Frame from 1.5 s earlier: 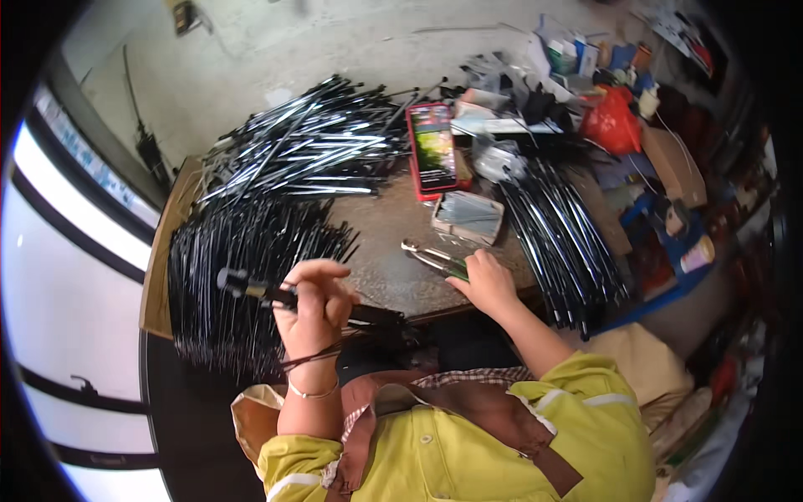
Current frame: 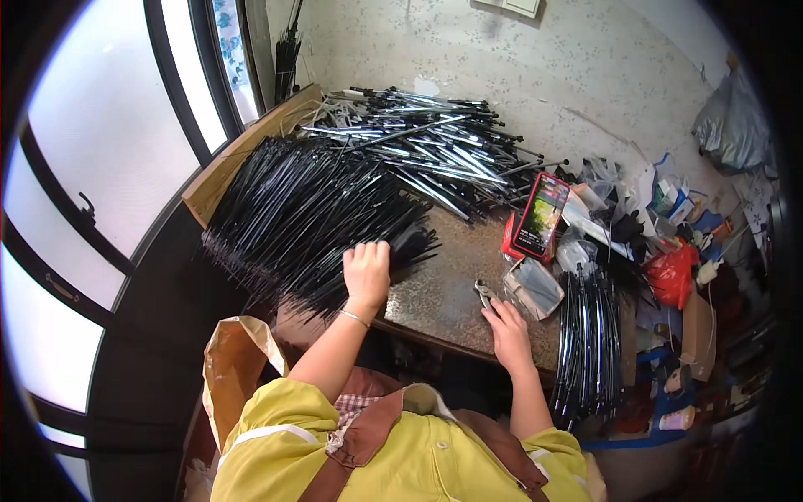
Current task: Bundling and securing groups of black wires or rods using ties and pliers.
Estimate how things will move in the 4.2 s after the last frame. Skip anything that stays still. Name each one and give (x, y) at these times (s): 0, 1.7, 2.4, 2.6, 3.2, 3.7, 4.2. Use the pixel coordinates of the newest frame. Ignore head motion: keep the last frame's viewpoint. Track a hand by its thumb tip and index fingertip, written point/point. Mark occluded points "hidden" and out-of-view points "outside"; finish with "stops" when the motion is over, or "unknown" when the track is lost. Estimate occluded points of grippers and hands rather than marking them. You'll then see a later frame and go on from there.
green-handled pliers: (492, 305) hidden (531, 322) stops
bundle of black umbrella ribs: (386, 251) (517, 279) (457, 314) (464, 318) (501, 277) (468, 275) (420, 205)
left hand: (379, 256)/(381, 249) (391, 251)/(389, 219) (446, 370)/(447, 390) (469, 395)/(451, 406) (460, 279)/(458, 295) (477, 216)/(490, 216) (456, 175)/(477, 187)
right hand: (494, 326)/(487, 311) (535, 260)/(528, 260) (483, 308)/(488, 305) (467, 361)/(452, 373) (499, 367)/(485, 378) (457, 369)/(449, 367) (499, 363)/(485, 368)

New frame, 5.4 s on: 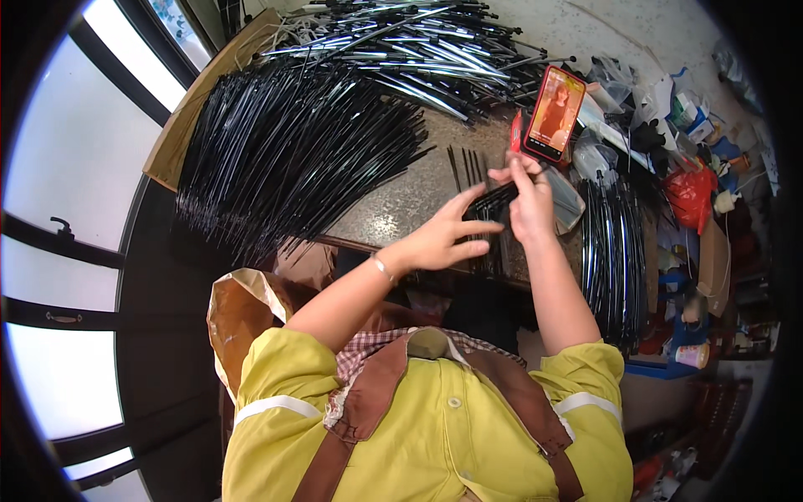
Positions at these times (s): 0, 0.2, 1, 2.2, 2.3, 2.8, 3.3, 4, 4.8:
bundle of black umbrella ribs: (487, 207) (464, 210) (457, 206) (457, 216) (454, 217) (461, 210) (462, 216) (458, 220) (461, 246)
thin silver tie wire: hidden hidden hidden hidden hidden (558, 194) (509, 194) (493, 194) (503, 235)
left hand: (481, 243)/(485, 229) (479, 215)/(491, 199) (482, 206)/(487, 203) (471, 230)/(470, 228) (471, 232)/(470, 228) (495, 223)/(507, 216) (491, 206)/(501, 202) (490, 214)/(500, 209) (447, 335)/(498, 305)
right hand: (516, 158)/(508, 158) (504, 190)/(516, 185) (583, 265)/(584, 260) (469, 210)/(462, 186) (465, 216)/(454, 173) (559, 195)/(562, 190) (525, 199)/(524, 189) (512, 202)/(506, 185) (455, 223)/(446, 194)

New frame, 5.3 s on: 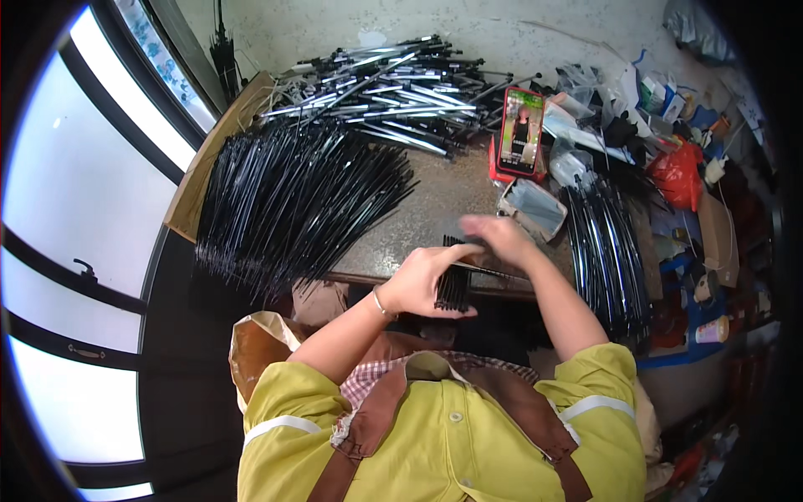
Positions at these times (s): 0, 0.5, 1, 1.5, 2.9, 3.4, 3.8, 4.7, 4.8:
bundle of black umbrella ribs: (454, 279) (433, 300) (417, 316) (420, 315) (517, 189) (532, 187) (527, 175) (519, 202) (517, 203)
metal umbrella shaft with black cap: hidden hidden hidden hidden hidden (358, 94) (423, 122) (422, 163) (426, 151)
thin silver tie wire: (489, 271) (442, 335) (390, 381) (400, 376) hidden hidden hidden hidden hidden
left hand: (466, 333)/(481, 277) (443, 332)/(455, 280) (429, 322)/(442, 295) (432, 323)/(445, 294) (507, 220)/(498, 220) (363, 88)/(356, 91) (408, 96)/(404, 94) (434, 121)/(431, 85) (432, 93)/(426, 65)
right hand: (476, 226)/(463, 223) (544, 205)/(546, 202) (480, 277)/(477, 269) (475, 266)/(476, 264) (519, 176)/(499, 145) (582, 171)/(550, 161) (565, 154)/(537, 144) (548, 159)/(530, 136) (545, 157)/(529, 135)

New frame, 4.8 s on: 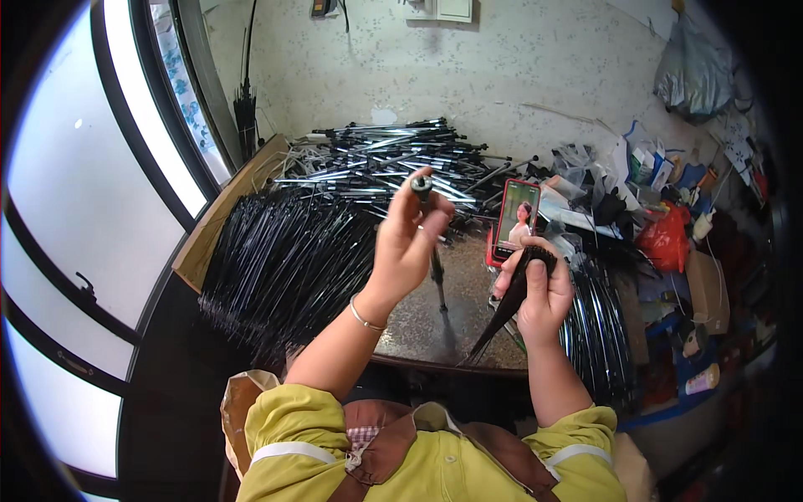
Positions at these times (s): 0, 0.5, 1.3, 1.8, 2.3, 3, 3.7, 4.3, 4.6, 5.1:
green-handled pliers: (524, 335) (524, 335) (524, 335) (524, 335) (524, 335) (524, 335) (524, 335) (524, 335) (524, 335) (474, 340)
bundle of black umbrella ribs: (509, 301) (518, 311) (489, 333) (498, 294) (486, 301) (464, 299) (461, 309) (429, 332) (396, 350) (396, 332)
metal umbrella shaft with black cap: (434, 254) (444, 290) (464, 346) (486, 289) (484, 286) (465, 282) (462, 271) (428, 323) (391, 335) (400, 306)
thin silver tie wire: hidden hidden (511, 290) (511, 257) (476, 252) (497, 235) (487, 240) (445, 330) (403, 346) (416, 305)
left hand: (444, 201)/(441, 172) (445, 232)/(465, 192) (463, 319)/(464, 275) (493, 273)/(492, 233) (489, 261)/(503, 239) (473, 253)/(474, 219) (487, 286)/(480, 250) (450, 331)/(440, 322) (447, 349)/(418, 340) (437, 315)/(414, 309)
right hand: (537, 261)/(525, 239) (547, 270)/(534, 232) (503, 301)/(499, 259) (513, 264)/(521, 223) (517, 257)/(520, 219) (491, 248)/(490, 216) (475, 274)/(482, 257) (449, 337)/(452, 323) (508, 346)/(521, 307) (485, 397)/(489, 372)

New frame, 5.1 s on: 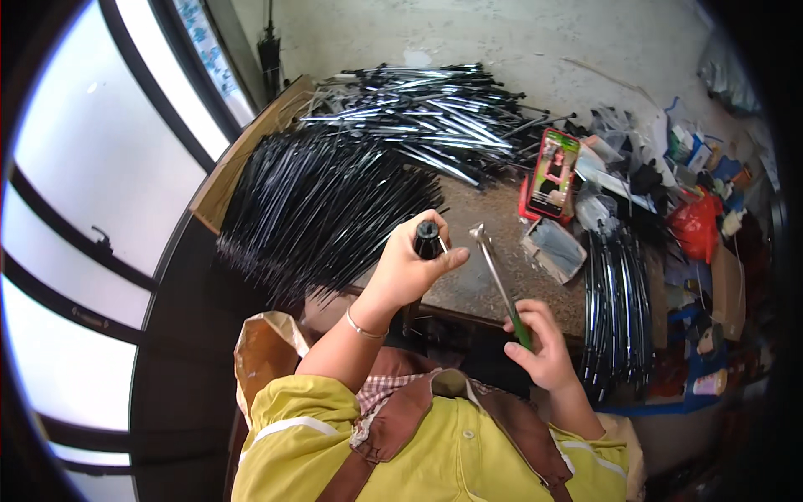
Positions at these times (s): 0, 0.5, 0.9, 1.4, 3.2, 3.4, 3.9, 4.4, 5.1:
green-handled pliers: (502, 289) (486, 328) (473, 308) (490, 322) (535, 284) (558, 309) stops
bundle of black umbrella ribs: (419, 274) (425, 268) (410, 255) (431, 253) (422, 286) (444, 226) (517, 249) (493, 249) (492, 252)
metal umbrella shaft with black cap: (425, 246) (429, 256) (415, 241) (436, 240) (419, 274) (444, 226) (537, 226) (507, 213) (507, 215)
thin silver tie wire: hidden hidden hidden hidden hidden hidden (507, 251) (516, 237) (529, 217)
left hand: (464, 258)/(441, 250) (462, 280)/(446, 261) (446, 267)/(437, 240) (459, 266)/(457, 226) (456, 267)/(459, 226) (363, 202)/(353, 180) (524, 256)/(517, 188) (516, 220)/(506, 178) (518, 216)/(489, 147)
right hand: (506, 354)/(513, 327) (507, 351)/(518, 321) (504, 350)/(498, 323) (522, 391)/(488, 370) (542, 308)/(558, 294) (512, 301)/(523, 284) (516, 257)/(525, 239) (522, 228)/(544, 210) (505, 229)/(519, 222)

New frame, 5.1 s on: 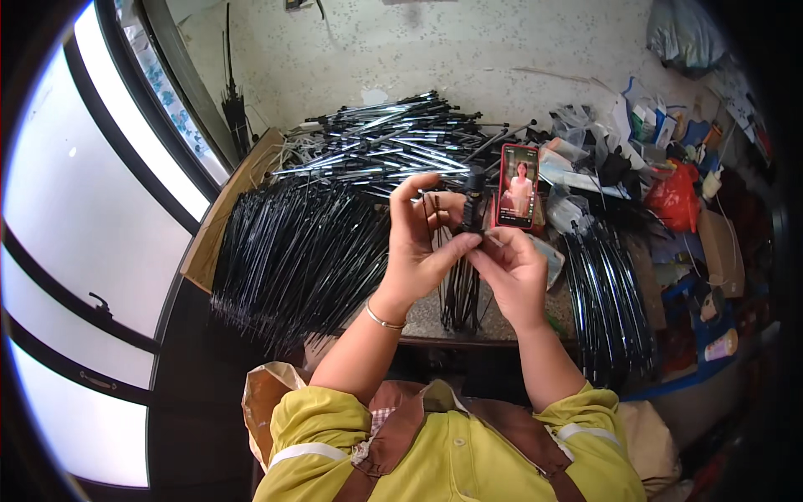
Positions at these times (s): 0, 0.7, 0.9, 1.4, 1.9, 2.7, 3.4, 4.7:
bundle of black umbrella ribs: (460, 279) (452, 285) (455, 289) (463, 290) (488, 314) (477, 301) (464, 288) (450, 287)
metal umbrella shaft with black cap: (469, 241) (450, 252) (456, 248) (475, 259) (516, 280) (493, 255) (471, 260) (451, 272)
thin silver tie wire: (491, 240) (476, 252) (477, 252) (491, 269) (506, 287) (485, 270) (483, 275) (470, 266)
left hand: (479, 241)/(439, 182) (456, 268)/(424, 211) (457, 261)/(436, 236) (485, 276)/(470, 258) (492, 284)/(493, 276) (484, 272)/(492, 248) (473, 276)/(464, 238) (477, 278)/(474, 260)
right hand: (471, 254)/(484, 245) (468, 264)/(469, 246) (468, 261)/(474, 245) (483, 267)/(494, 230) (513, 288)/(529, 262) (493, 272)/(503, 260) (483, 277)/(487, 272) (472, 285)/(481, 271)

